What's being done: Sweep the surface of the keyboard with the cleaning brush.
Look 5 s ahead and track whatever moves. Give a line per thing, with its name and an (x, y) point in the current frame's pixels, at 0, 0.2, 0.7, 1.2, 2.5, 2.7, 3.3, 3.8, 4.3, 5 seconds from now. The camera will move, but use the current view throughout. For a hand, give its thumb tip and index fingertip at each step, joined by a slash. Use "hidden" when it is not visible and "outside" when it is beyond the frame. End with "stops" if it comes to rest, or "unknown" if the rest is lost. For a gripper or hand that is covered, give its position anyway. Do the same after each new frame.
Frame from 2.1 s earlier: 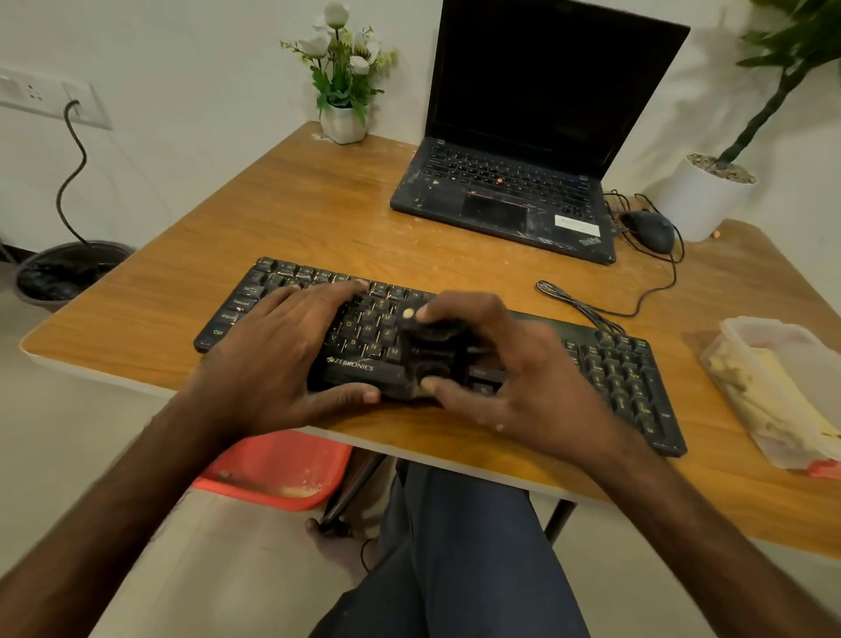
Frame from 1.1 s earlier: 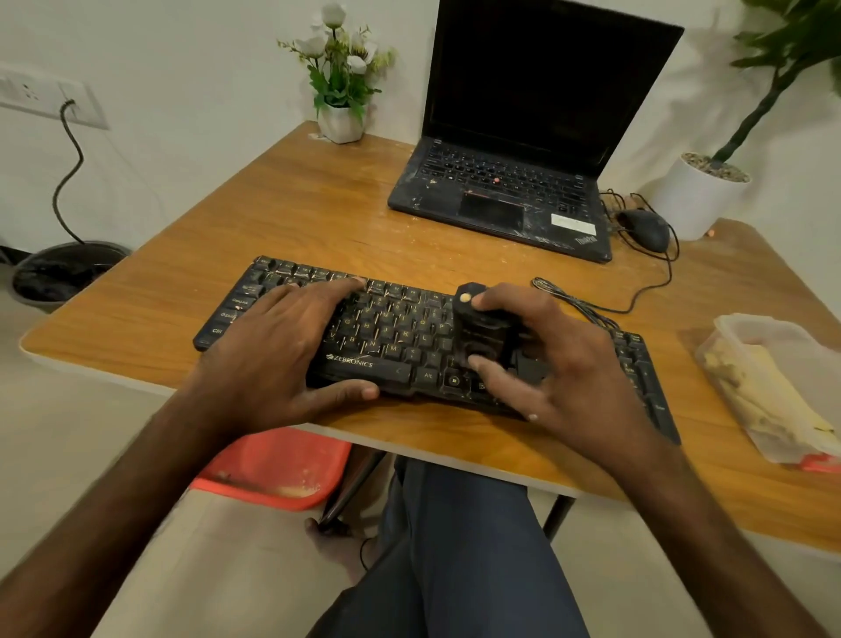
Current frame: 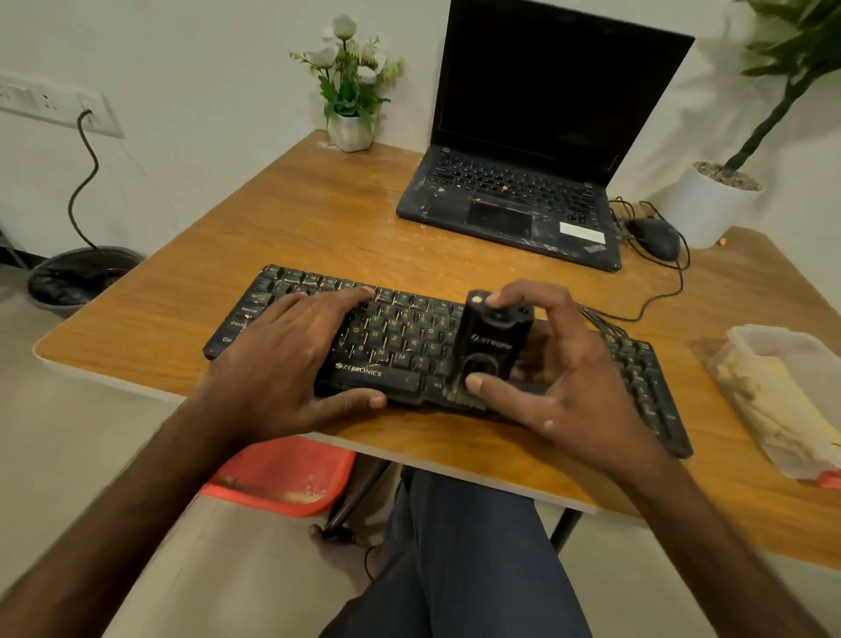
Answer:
black cleaning brush: (490, 342) (515, 312) (447, 275) (443, 294) (455, 325) (415, 366) (455, 273) (429, 293) (475, 261) (517, 299)
right hand: (475, 382)/(501, 304) (493, 345)/(523, 270) (437, 302)/(452, 229) (431, 322)/(442, 251) (440, 357)/(458, 284) (410, 392)/(418, 317) (441, 301)/(456, 232) (423, 325)/(433, 255) (459, 284)/(478, 215) (499, 325)/(527, 254)

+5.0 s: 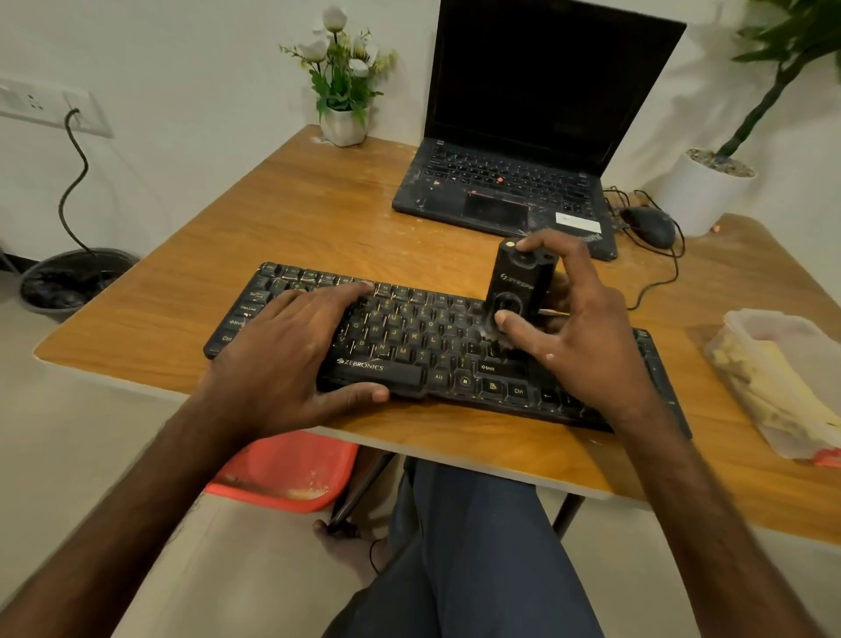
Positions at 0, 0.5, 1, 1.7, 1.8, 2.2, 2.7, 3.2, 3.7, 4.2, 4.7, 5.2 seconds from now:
black cleaning brush: (516, 289) (503, 252) (475, 238) (480, 310) (464, 331) (417, 350) (345, 357) (312, 382) (393, 333) (438, 348) (439, 363) (464, 387)
black Zebronics keyboard: (445, 350) (452, 348) (455, 345) (479, 357) stops
left hand: (388, 389)/(363, 281) (361, 341)/(338, 253) (258, 233)/(289, 231) (309, 275)/(321, 256) (308, 270)/(325, 263) (309, 270)/(326, 264) (306, 268)/(324, 261) (305, 266)/(321, 261) (302, 268)/(320, 258) (304, 268)/(321, 256) (300, 266)/(320, 254) (297, 267)/(318, 256)
right hand: (499, 316)/(526, 245) (502, 250)/(533, 208) (460, 251)/(490, 201) (466, 338)/(502, 250) (447, 367)/(474, 281) (396, 389)/(408, 297) (342, 386)/(329, 305) (320, 409)/(283, 333) (382, 368)/(385, 276) (422, 386)/(428, 299) (424, 397)/(426, 311) (449, 417)/(458, 336)

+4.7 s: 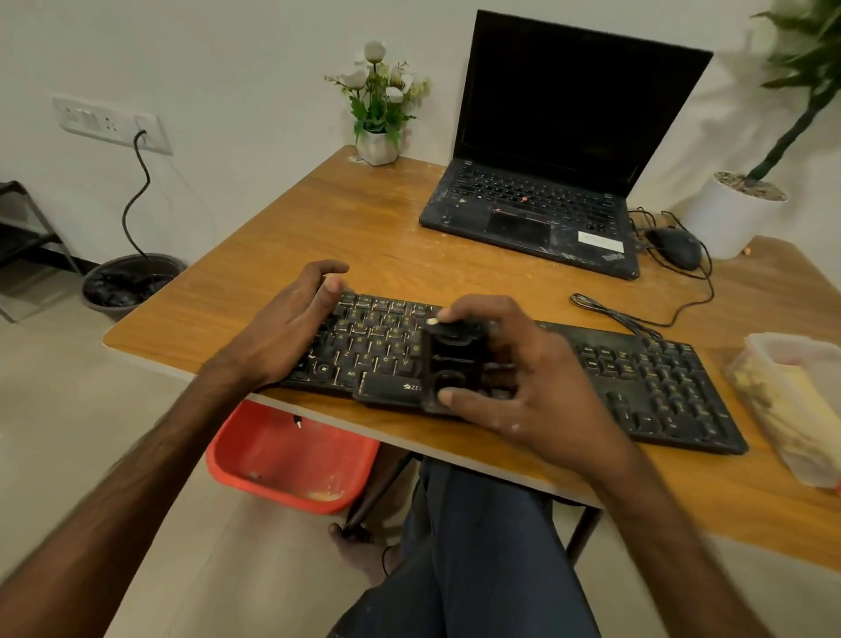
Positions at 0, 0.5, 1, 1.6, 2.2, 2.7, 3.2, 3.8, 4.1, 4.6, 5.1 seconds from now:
black cleaning brush: (453, 364) (475, 387) (496, 371) (503, 298) (516, 271) (519, 263) (474, 280) (483, 268) (469, 270) (447, 270) (447, 266)
right hand: (438, 396)/(443, 315) (461, 416)/(471, 339) (481, 405)/(497, 322) (485, 335)/(512, 248) (509, 283)/(546, 222) (505, 279)/(539, 216) (470, 305)/(476, 242) (472, 296)/(486, 232) (460, 293)/(468, 232) (443, 294)/(438, 236) (443, 291)/(443, 230)

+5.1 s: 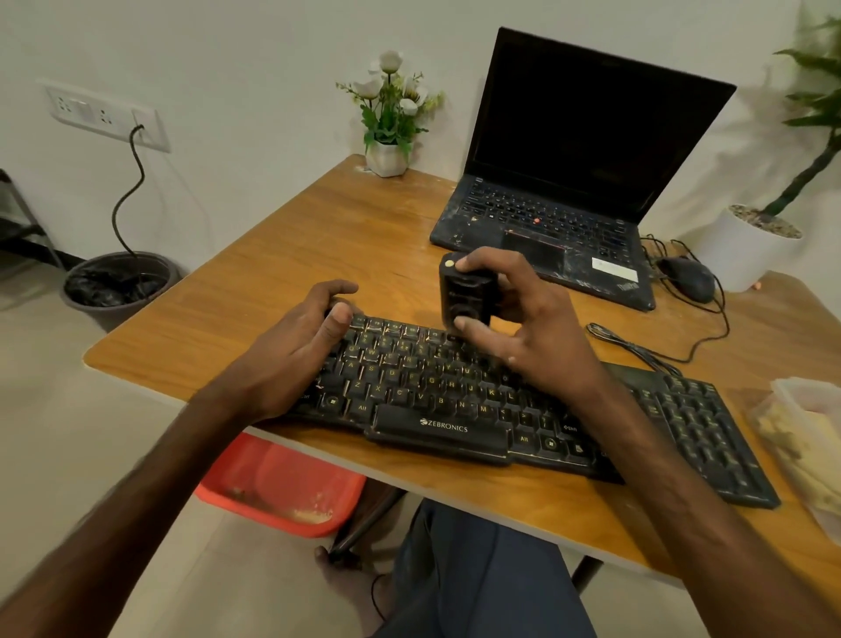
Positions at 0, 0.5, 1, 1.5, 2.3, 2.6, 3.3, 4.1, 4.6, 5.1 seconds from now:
black cleaning brush: (468, 295) (444, 294) (454, 289) (455, 284) (493, 319) (479, 315) (487, 310) (511, 318) (469, 375) (506, 314)
right hand: (461, 320)/(466, 257) (440, 324)/(431, 264) (444, 315)/(453, 249) (447, 308)/(444, 243) (486, 346)/(494, 279) (476, 344)/(477, 275) (472, 338)/(487, 270) (492, 343)/(518, 277) (463, 404)/(483, 330) (485, 337)/(510, 270)

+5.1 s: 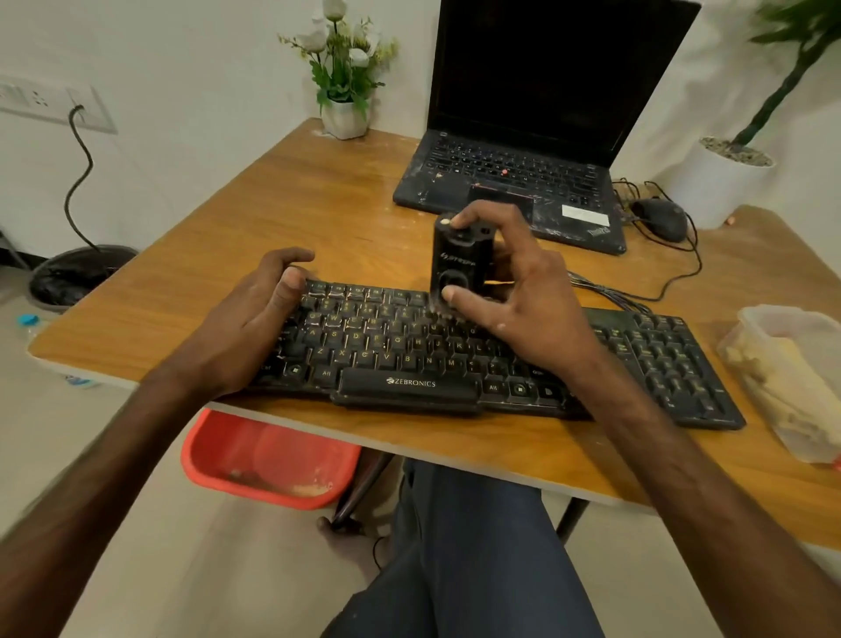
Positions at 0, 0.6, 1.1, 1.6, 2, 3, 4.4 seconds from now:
black cleaning brush: (461, 263) (379, 312) (427, 256) (410, 284) (408, 276) (389, 281) (434, 226)
left hand: (291, 266)/(319, 254) (290, 266)/(316, 252) (290, 267)/(316, 252) (292, 269)/(317, 253) (290, 266)/(317, 249) (241, 231)/(298, 238) (331, 420)/(310, 251)
right hand: (443, 290)/(460, 216) (376, 343)/(376, 266) (413, 281)/(426, 205) (408, 314)/(411, 242) (405, 303)/(414, 228) (380, 309)/(382, 234) (424, 237)/(462, 167)

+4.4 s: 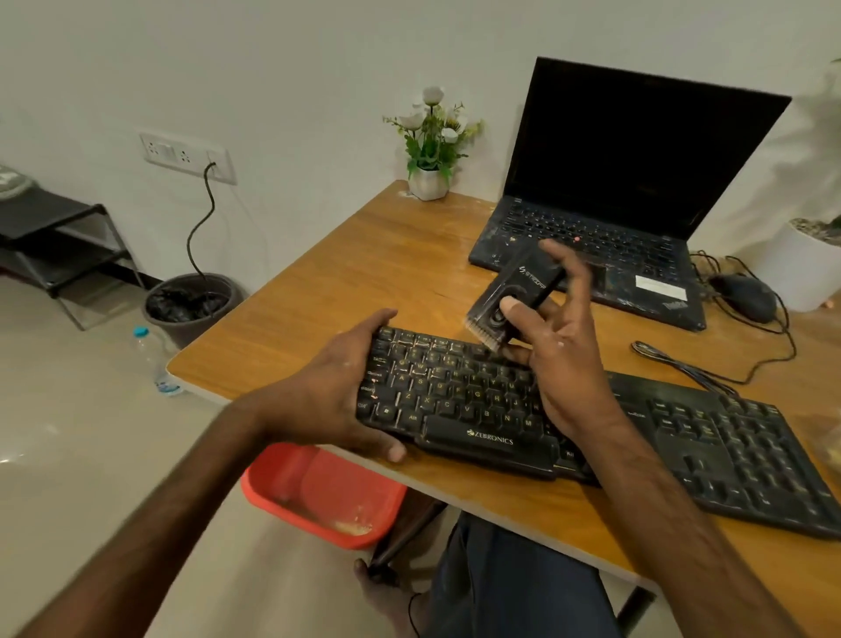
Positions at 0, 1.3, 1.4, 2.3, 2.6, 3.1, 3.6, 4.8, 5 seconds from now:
black cleaning brush: (515, 295) (502, 292) (508, 295) (519, 299) (498, 299) (479, 323) (468, 340) (453, 336) (463, 314)
black Zebronics keyboard: (565, 417) (591, 410) stops
left hand: (406, 465)/(400, 306) (433, 444)/(415, 300) stops
right hand: (505, 304)/(546, 245) (492, 319)/(490, 260) (497, 322)/(501, 259) (505, 324)/(514, 263) (487, 327)/(491, 262) (471, 349)/(471, 285) (466, 368)/(459, 306) (449, 363)/(449, 301) (456, 346)/(455, 283)

